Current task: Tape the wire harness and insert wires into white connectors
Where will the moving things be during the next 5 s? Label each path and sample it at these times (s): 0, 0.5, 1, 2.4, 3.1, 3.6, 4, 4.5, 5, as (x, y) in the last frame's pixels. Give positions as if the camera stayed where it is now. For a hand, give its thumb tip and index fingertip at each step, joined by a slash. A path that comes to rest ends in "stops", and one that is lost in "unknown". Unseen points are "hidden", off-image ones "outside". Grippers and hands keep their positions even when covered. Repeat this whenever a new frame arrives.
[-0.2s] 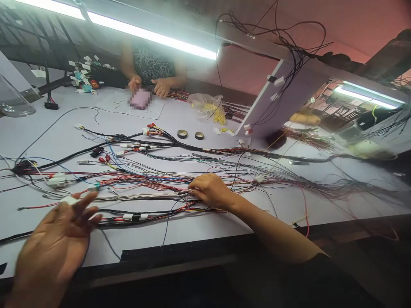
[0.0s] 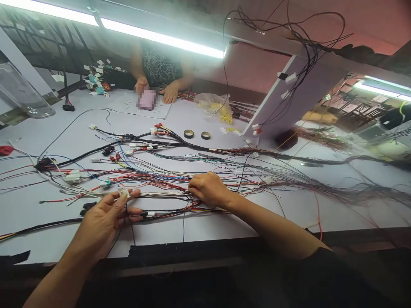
small white connector: (125, 194) (126, 198) (124, 199) hidden hidden (90, 200) (90, 200) (87, 204) (87, 206)
right hand: (190, 189)/(191, 190) (191, 185)/(192, 189) (167, 180)/(167, 180) (138, 198)/(139, 196) (220, 184)/(216, 183) (215, 196)/(213, 198) (206, 196)/(204, 196) (148, 204)/(149, 203) (142, 151)/(141, 147)

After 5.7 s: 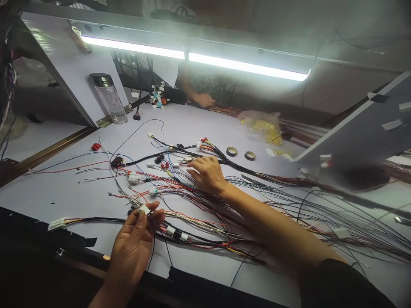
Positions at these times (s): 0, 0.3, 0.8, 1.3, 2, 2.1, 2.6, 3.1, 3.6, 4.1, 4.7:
small white connector: (145, 210) (145, 210) (145, 208) (145, 208) (146, 208) (146, 208) (147, 208) (146, 207) (150, 203) (112, 223) (89, 231)
left hand: (146, 211)/(148, 209) (146, 209)/(147, 208) (151, 209)/(146, 207) (153, 208)/(146, 209) (150, 207)/(147, 207) (149, 207)/(147, 207) (152, 207)/(146, 207) (150, 208)/(147, 205) (152, 203)/(152, 203) (117, 223)/(118, 219) (94, 232)/(94, 229)
right hand: (189, 168)/(188, 165) (192, 162)/(192, 160) (190, 161)/(193, 161) (191, 155)/(193, 159) (190, 159)/(193, 159) (190, 158)/(193, 158) (191, 155)/(192, 158) (191, 154)/(192, 157) (191, 160)/(191, 156) (190, 190)/(190, 191) (154, 216)/(160, 215)

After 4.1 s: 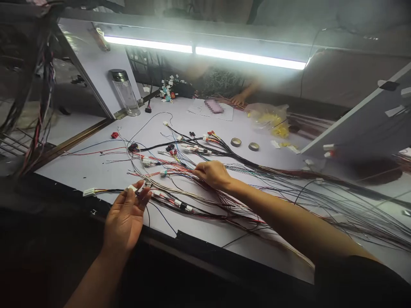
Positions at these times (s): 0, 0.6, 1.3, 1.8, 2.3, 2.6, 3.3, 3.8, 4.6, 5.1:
small white connector: (132, 189) (114, 196) (114, 196) (115, 195) (130, 193) (158, 195) (161, 193) (187, 187) (192, 187) (193, 187)
thin dark wire: hidden hidden hidden hidden hidden hidden hidden (211, 182) (208, 165) (182, 160)
left hand: (136, 189)/(136, 188) (118, 197)/(118, 195) (116, 197)/(118, 195) (118, 196)/(119, 194) (133, 194)/(134, 193) (160, 194)/(161, 195) (163, 192)/(165, 193) (189, 188)/(189, 189) (194, 188)/(196, 187) (196, 190)/(198, 189)
right hand: (194, 172)/(195, 174) (164, 192)/(168, 192) (169, 179)/(173, 180) (176, 187)/(178, 187) (215, 190)/(215, 189) (225, 189)/(224, 190) (220, 194)/(223, 197) (215, 187)/(211, 186) (209, 166)/(209, 170) (182, 161)/(184, 164)

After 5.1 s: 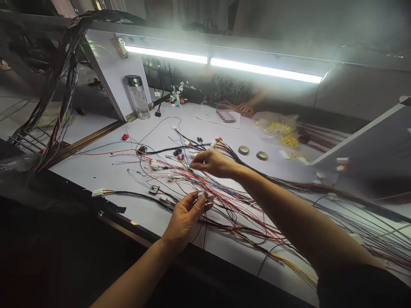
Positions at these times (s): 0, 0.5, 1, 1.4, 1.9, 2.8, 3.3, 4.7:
small white connector: (202, 195) (168, 174) (171, 176) (164, 178) (166, 177) (160, 171) (147, 162) (176, 189)
thin dark wire: (191, 166) (208, 158) (205, 153) (215, 127) (212, 124) (186, 131) hidden hidden
left hand: (205, 199)/(206, 196) (169, 174)/(169, 173) (173, 178)/(174, 176) (164, 180)/(166, 178) (168, 180)/(168, 177) (161, 173)/(162, 171) (148, 163)/(149, 162) (177, 192)/(177, 190)
right hand: (192, 167)/(192, 170) (207, 159)/(208, 164) (210, 161)/(203, 151) (214, 116)/(213, 136) (215, 109)/(212, 125) (185, 126)/(182, 128) (205, 197)/(204, 201) (208, 194)/(208, 195)

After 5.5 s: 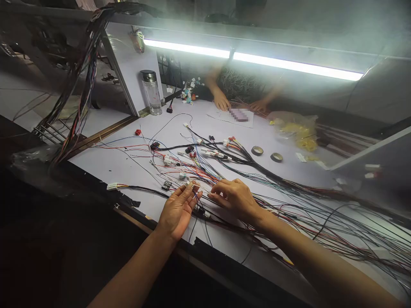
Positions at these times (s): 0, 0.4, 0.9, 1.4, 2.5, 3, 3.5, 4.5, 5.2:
small white connector: (191, 184) (191, 181) (184, 181) (179, 182) (204, 184) (187, 174) (165, 184) (168, 189) (172, 193)
thin white wire: (209, 193) (202, 187) (205, 181) (217, 165) (266, 151) (224, 173) (189, 199) (189, 199) (188, 202)
left hand: (191, 186)/(189, 185) (191, 183)/(189, 181) (187, 184)/(185, 183) (181, 185)/(180, 183) (205, 186)/(203, 185) (189, 176)/(189, 174) (167, 186)/(168, 181) (169, 194)/(170, 185) (170, 199)/(172, 188)
right hand: (210, 195)/(213, 195) (202, 186)/(202, 189) (205, 182)/(206, 186) (217, 163)/(217, 169) (277, 135)/(270, 140) (231, 167)/(222, 182) (192, 198)/(192, 211) (192, 198)/(191, 204) (190, 201)/(189, 204)

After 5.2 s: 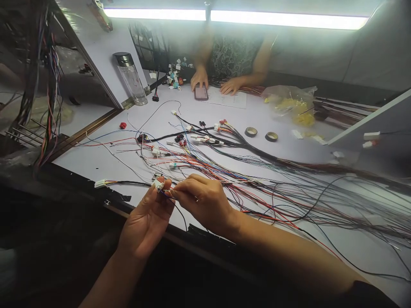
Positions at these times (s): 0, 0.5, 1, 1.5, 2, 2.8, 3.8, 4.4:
small white connector: (157, 185) (159, 187) (159, 188) (159, 189) (163, 189) (165, 192) stops
left hand: (157, 191)/(157, 180) (161, 190)/(161, 183) (160, 192)/(160, 184) (161, 190)/(162, 184) (165, 192)/(164, 187) (166, 194)/(164, 189) (167, 195)/(168, 191) (167, 193)/(168, 189)
right hand: (172, 191)/(174, 195) (175, 197)/(176, 197) (177, 199)/(175, 199) (175, 197)/(176, 196) (175, 192)/(176, 196) (175, 195)/(177, 203) (173, 198)/(172, 201) (176, 195)/(176, 200)

